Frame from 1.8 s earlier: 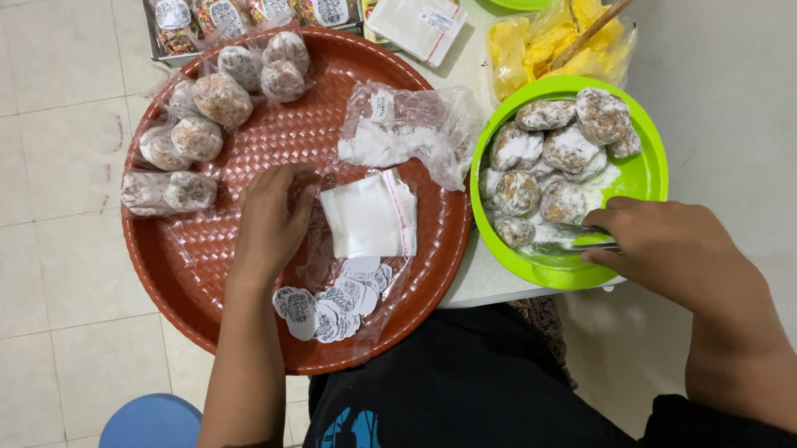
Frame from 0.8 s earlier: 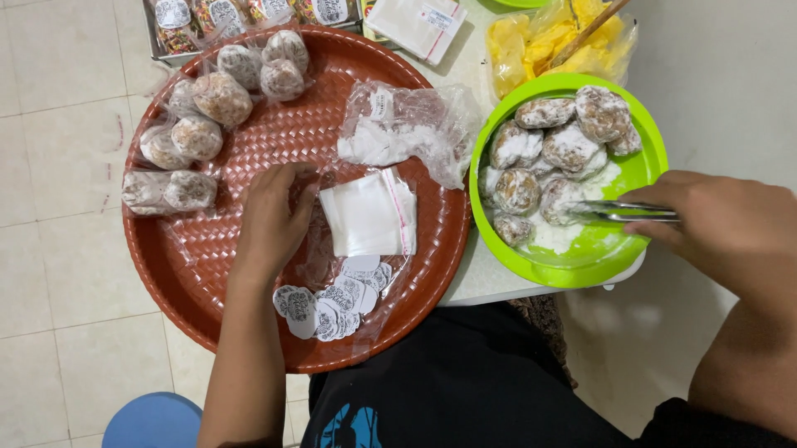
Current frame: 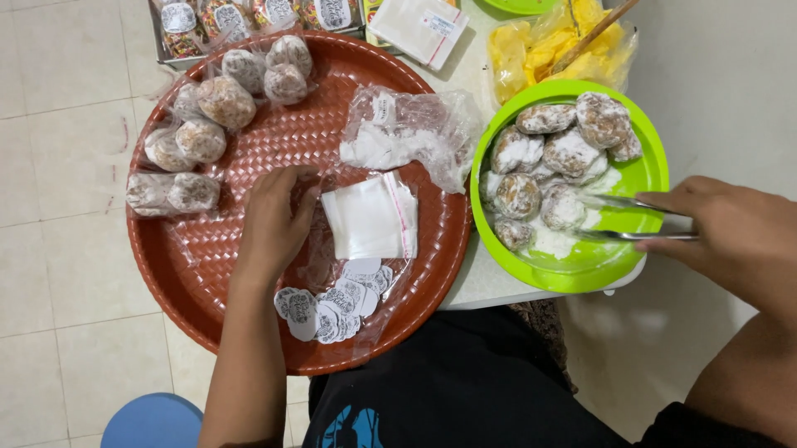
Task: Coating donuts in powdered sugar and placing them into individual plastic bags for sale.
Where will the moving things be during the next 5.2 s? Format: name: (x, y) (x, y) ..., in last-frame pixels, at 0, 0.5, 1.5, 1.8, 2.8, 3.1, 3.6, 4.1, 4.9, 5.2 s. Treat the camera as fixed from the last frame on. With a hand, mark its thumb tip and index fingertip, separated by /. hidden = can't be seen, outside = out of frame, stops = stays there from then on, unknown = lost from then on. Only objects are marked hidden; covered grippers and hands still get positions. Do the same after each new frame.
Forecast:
metal tongs: (635, 219) (613, 224) (605, 230) (638, 213) (604, 242) (619, 224) (626, 212) (628, 216) (611, 217) (603, 216)
small sugar-coated donut: (563, 209) (553, 222) (577, 212) (578, 209) (558, 239) (559, 230) (570, 217) (581, 211) (567, 214) (563, 214)
right hand: (639, 242)/(642, 192) (609, 243)/(625, 202) (617, 267)/(644, 229) (631, 245)/(655, 189) (616, 270)/(620, 227) (616, 252)/(621, 215) (622, 238)/(635, 202) (626, 244)/(640, 206) (611, 242)/(622, 205) (609, 241)/(617, 201)

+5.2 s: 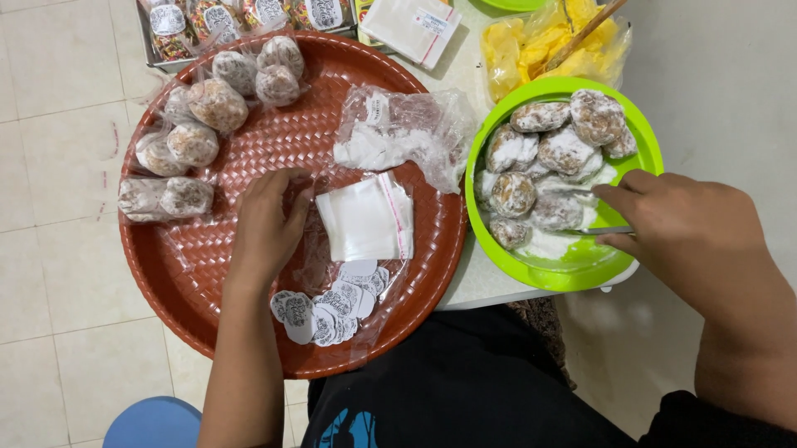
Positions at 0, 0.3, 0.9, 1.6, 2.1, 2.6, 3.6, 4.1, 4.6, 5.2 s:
metal tongs: (598, 213) (602, 216) (624, 212) (581, 240) (606, 202) (619, 196) (600, 207) (596, 213) (612, 201) (603, 204)
right hand: (604, 238)/(611, 198) (614, 248)/(635, 218) (628, 249)/(641, 197) (584, 252)/(597, 244) (615, 224)/(621, 186) (619, 210)/(621, 188) (617, 220)/(610, 191) (610, 224)/(613, 206) (625, 220)/(621, 190) (613, 224)/(614, 188)

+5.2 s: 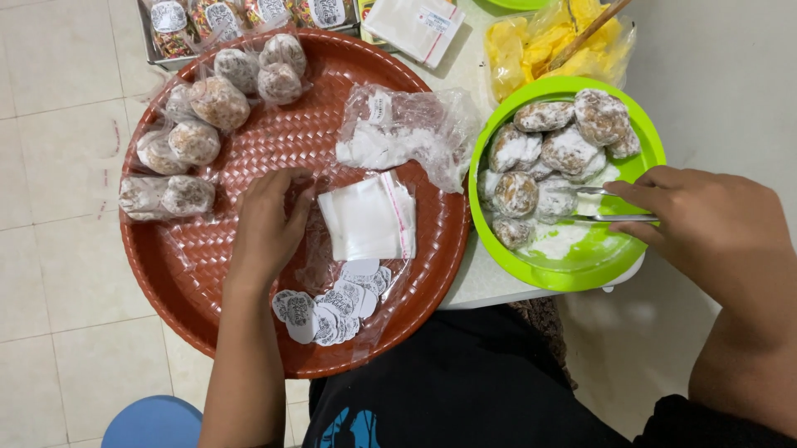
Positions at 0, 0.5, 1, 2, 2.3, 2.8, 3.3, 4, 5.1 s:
metal tongs: (605, 205) (600, 210) (599, 224) (618, 210) (625, 216) (610, 217) (613, 228) (612, 219) (604, 220)
small sugar-coated donut: (555, 200) (555, 203) (549, 217) (582, 203) (560, 206) (567, 214) (563, 226) (567, 209) (570, 211)
right hand: (616, 225)/(617, 189) (618, 244)/(619, 193) (609, 251)/(616, 203) (624, 245)/(634, 199) (629, 249)/(636, 183) (617, 244)/(625, 199) (625, 255)/(613, 210) (620, 250)/(627, 196) (661, 228)/(637, 225)

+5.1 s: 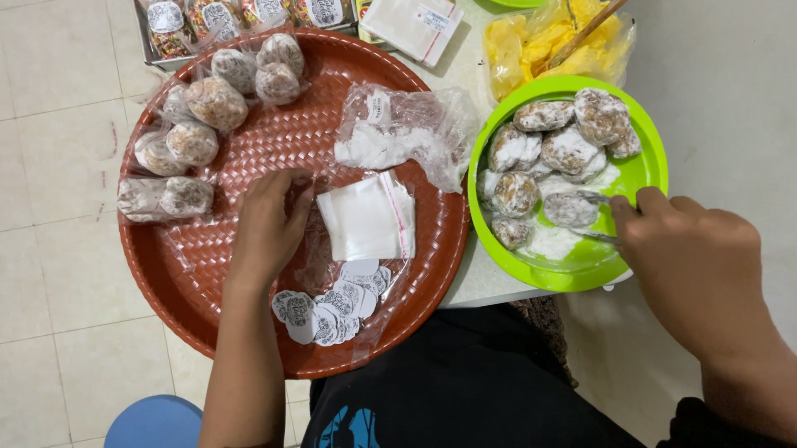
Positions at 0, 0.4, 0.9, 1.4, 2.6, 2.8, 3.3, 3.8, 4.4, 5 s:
metal tongs: (604, 219) (599, 236) (606, 235) (598, 238) (623, 239) (621, 243) (616, 217) (626, 213) (639, 221) (620, 224)
small sugar-coated donut: (570, 209) (565, 222) (564, 222) (556, 231) (562, 244) (561, 249) (576, 219) (589, 214) stops
left hand: (311, 195)/(313, 177) (312, 194)/(312, 177) (312, 195)/(313, 179) (311, 195)/(311, 178) (313, 195)/(315, 175) (324, 203)/(324, 181) (353, 215)/(342, 176) (350, 217)/(342, 180) (347, 215)/(344, 181) (345, 213)/(343, 181)
right hand: (662, 227)/(638, 223) (622, 268)/(634, 237) (623, 265)/(642, 243) (614, 262)/(621, 227) (634, 261)/(610, 215) (632, 262)/(607, 216) (625, 243)/(626, 194) (626, 240)/(631, 197) (638, 245)/(640, 197) (622, 256)/(655, 233)

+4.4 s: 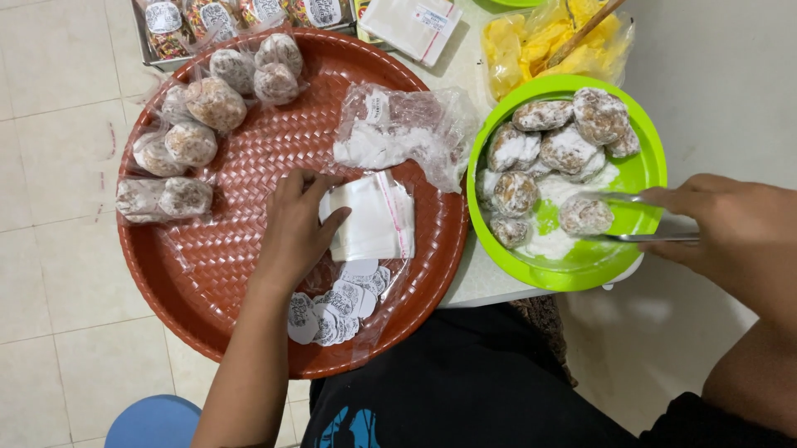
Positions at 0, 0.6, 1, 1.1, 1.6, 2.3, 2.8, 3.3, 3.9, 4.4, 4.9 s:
metal tongs: (638, 219) (619, 222) (609, 227) (617, 219) (596, 236) (626, 214) (680, 201) (657, 208) (622, 223) (601, 225) (609, 222)
small sugar-coated donut: (585, 217) (585, 214) (552, 234) (548, 232) (550, 233) (564, 210) (582, 203) (590, 200) (577, 216) (562, 221) (560, 221)
right hand: (637, 243)/(639, 195) (621, 254)/(654, 230) (612, 250)/(617, 210) (614, 241)/(623, 202) (602, 262)/(619, 222) (625, 240)/(650, 198) (666, 225)/(693, 193) (649, 233)/(665, 192) (628, 249)/(644, 218) (610, 250)/(624, 222) (618, 245)/(617, 202)

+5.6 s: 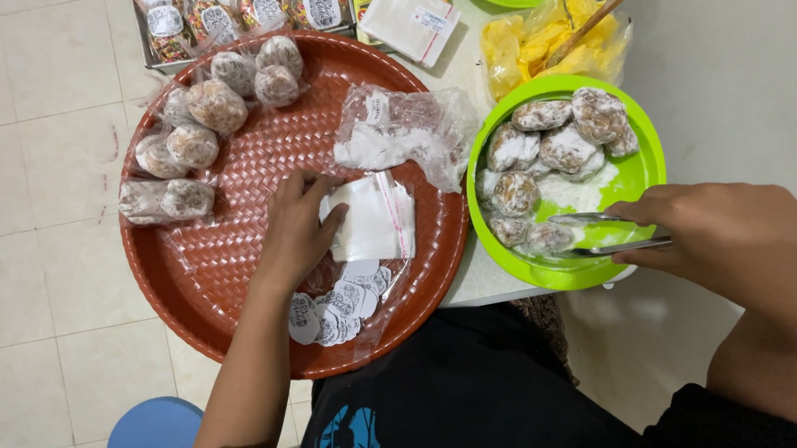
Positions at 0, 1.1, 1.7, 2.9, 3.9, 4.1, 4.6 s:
metal tongs: (608, 234) (595, 230) (610, 234) (619, 238) (657, 209) (650, 213) (617, 219)
small sugar-coated donut: (549, 238) (546, 241) (550, 238) (546, 231) (562, 213) (564, 208) (553, 208)
left hand: (344, 211)/(342, 181) (347, 209)/(343, 180) (363, 213)/(356, 183) (358, 213)/(349, 184) (349, 202)/(345, 197) stops
right hand: (621, 257)/(610, 213) (610, 253)/(599, 212) (624, 250)/(607, 208) (618, 259)/(618, 223) (649, 230)/(655, 199) (644, 236)/(646, 204) (605, 240)/(629, 208)

